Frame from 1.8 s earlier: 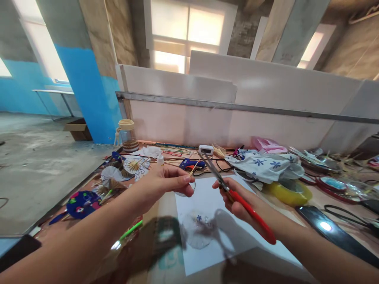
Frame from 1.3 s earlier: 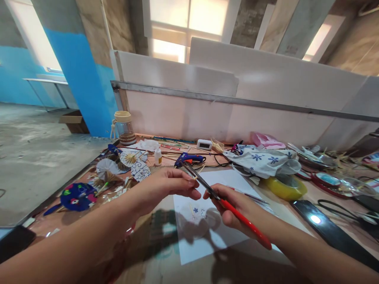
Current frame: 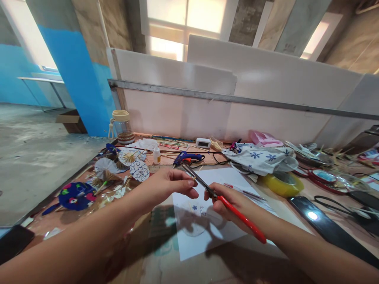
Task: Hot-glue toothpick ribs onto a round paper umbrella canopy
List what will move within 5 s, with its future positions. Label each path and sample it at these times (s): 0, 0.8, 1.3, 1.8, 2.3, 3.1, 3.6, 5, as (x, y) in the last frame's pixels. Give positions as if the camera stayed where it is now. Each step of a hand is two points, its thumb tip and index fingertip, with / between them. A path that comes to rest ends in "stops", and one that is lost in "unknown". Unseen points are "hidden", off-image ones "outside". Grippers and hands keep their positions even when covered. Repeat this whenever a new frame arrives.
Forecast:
red-handled scissors: (221, 200) (235, 179) (242, 184) stops
blue hot glue gun: (187, 157) (187, 157) (187, 157) (187, 157) (187, 157) (186, 157) (189, 150) (218, 173)
wooden toothpick: (195, 176) (185, 173) (190, 178) (196, 178) (194, 193) (175, 184) hidden hidden
left hand: (200, 185)/(195, 189) (193, 178)/(185, 179) (193, 184)/(189, 183) (180, 173)/(180, 174) (178, 173)/(180, 172) (182, 190)/(186, 189) (175, 203)/(183, 202) (182, 184)/(188, 187)
right hand: (207, 203)/(206, 203) (234, 177)/(229, 168) (198, 181)/(196, 181) (195, 177)/(197, 178) (195, 188)/(197, 189) (194, 161)/(191, 155) (189, 155)/(191, 152) (212, 165)/(225, 182)

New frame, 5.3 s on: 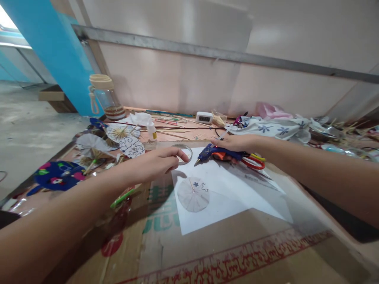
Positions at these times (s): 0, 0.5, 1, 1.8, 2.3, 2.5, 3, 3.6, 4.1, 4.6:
wooden toothpick: hidden (188, 162) (193, 177) (201, 198) (200, 201) (200, 200) (198, 201) (199, 202) (196, 206) (197, 207)
left hand: (180, 162)/(188, 163) (194, 171)/(193, 137) (193, 175)/(196, 141) (191, 207)/(199, 189) (192, 208)/(200, 190) (192, 209)/(199, 191) (192, 208)/(195, 192) (194, 205)/(195, 193) (191, 208)/(194, 199) (191, 208)/(195, 199)
right hand: (204, 144)/(221, 148) (188, 167)/(186, 169) (185, 170)/(188, 170) (200, 193)/(202, 196) (199, 195)/(202, 199) (199, 195)/(202, 199) (198, 195)/(200, 199) (200, 198)/(202, 200) (194, 201)/(195, 204) (194, 201)/(199, 206)

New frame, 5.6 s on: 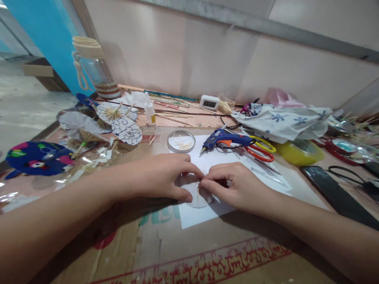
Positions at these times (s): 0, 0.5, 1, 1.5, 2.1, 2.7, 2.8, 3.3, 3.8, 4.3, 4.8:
left hand: (190, 200)/(201, 184) (190, 201)/(202, 182) (190, 203)/(201, 182) (190, 203)/(200, 182) (193, 191)/(198, 183) (193, 192)/(196, 199) (193, 192)/(196, 198) (191, 195)/(199, 187) stops
right hand: (202, 183)/(203, 196) (200, 192)/(202, 199) (212, 196)/(199, 196) (207, 200)/(195, 197) (214, 203)/(203, 203) (214, 203)/(204, 203) (214, 204)/(204, 203) (212, 205)/(199, 199) (209, 206)/(195, 200) (214, 207)/(199, 200) (205, 197)/(192, 193)

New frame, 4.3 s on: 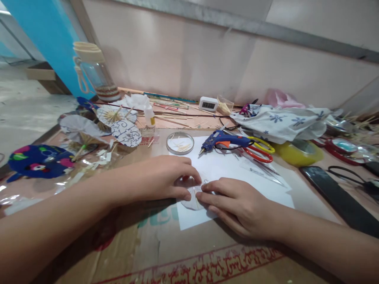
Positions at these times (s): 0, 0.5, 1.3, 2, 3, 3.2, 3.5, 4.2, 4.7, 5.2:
wooden toothpick: (196, 198) (196, 199) (197, 197) hidden hidden hidden hidden hidden hidden (217, 179)
round white paper canopy with blue flower: (193, 195) (193, 195) (194, 195) (195, 191) (192, 195) (191, 195) (192, 195) (186, 187) (190, 193) (195, 193)
left hand: (189, 198)/(197, 187) (189, 197)/(197, 186) (187, 198)/(197, 186) (186, 198)/(197, 183) (186, 197)/(192, 189) (186, 197)/(191, 190) (187, 198)/(193, 189) (184, 194)/(184, 190) (186, 194)/(187, 191) (186, 198)/(203, 185)
right hand: (212, 208)/(197, 201) (204, 198)/(191, 195) (206, 191)/(198, 194) (216, 197)/(205, 208) (200, 193)/(194, 198) (200, 193)/(198, 200) (201, 189)/(196, 195) (196, 200)/(195, 199) (202, 200)/(203, 203) (224, 230)/(222, 242)

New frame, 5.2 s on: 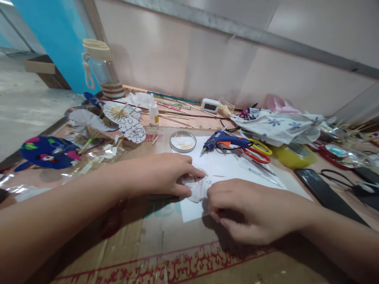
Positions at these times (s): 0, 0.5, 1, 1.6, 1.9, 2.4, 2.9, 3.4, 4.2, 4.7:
blue hot glue gun: (223, 140) (223, 140) (223, 140) (223, 140) (223, 140) (223, 140) (222, 138) (224, 133) (267, 128) (230, 165)
left hand: (188, 193)/(204, 181) (187, 193)/(204, 184) (188, 192)/(201, 185) (191, 197)/(204, 176) (191, 201)/(205, 176) (190, 202)/(205, 176) (186, 197)/(199, 172) (187, 192)/(200, 172) (187, 185)/(198, 172) (191, 196)/(200, 174)
right hand: (225, 222)/(223, 232) (225, 205)/(224, 219) (203, 199)/(201, 204) (214, 220)/(211, 227) (211, 238)/(227, 243) outside/(265, 281) (240, 138)/(234, 134) (236, 139)/(229, 130) (257, 142)/(247, 152) (226, 178)/(227, 180)

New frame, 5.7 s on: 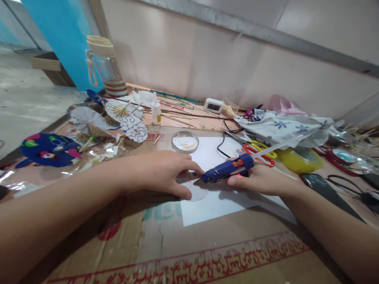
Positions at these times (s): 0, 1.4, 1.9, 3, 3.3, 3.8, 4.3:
blue hot glue gun: (228, 169) (228, 170) (229, 170) (231, 174) (231, 174) (232, 176) (233, 177)
right hand: (221, 181)/(222, 183) (221, 184)/(221, 184) (222, 185)/(225, 187) (225, 191)/(223, 188) (226, 192)/(223, 187) (227, 194)/(223, 188) (228, 196)/(224, 191)

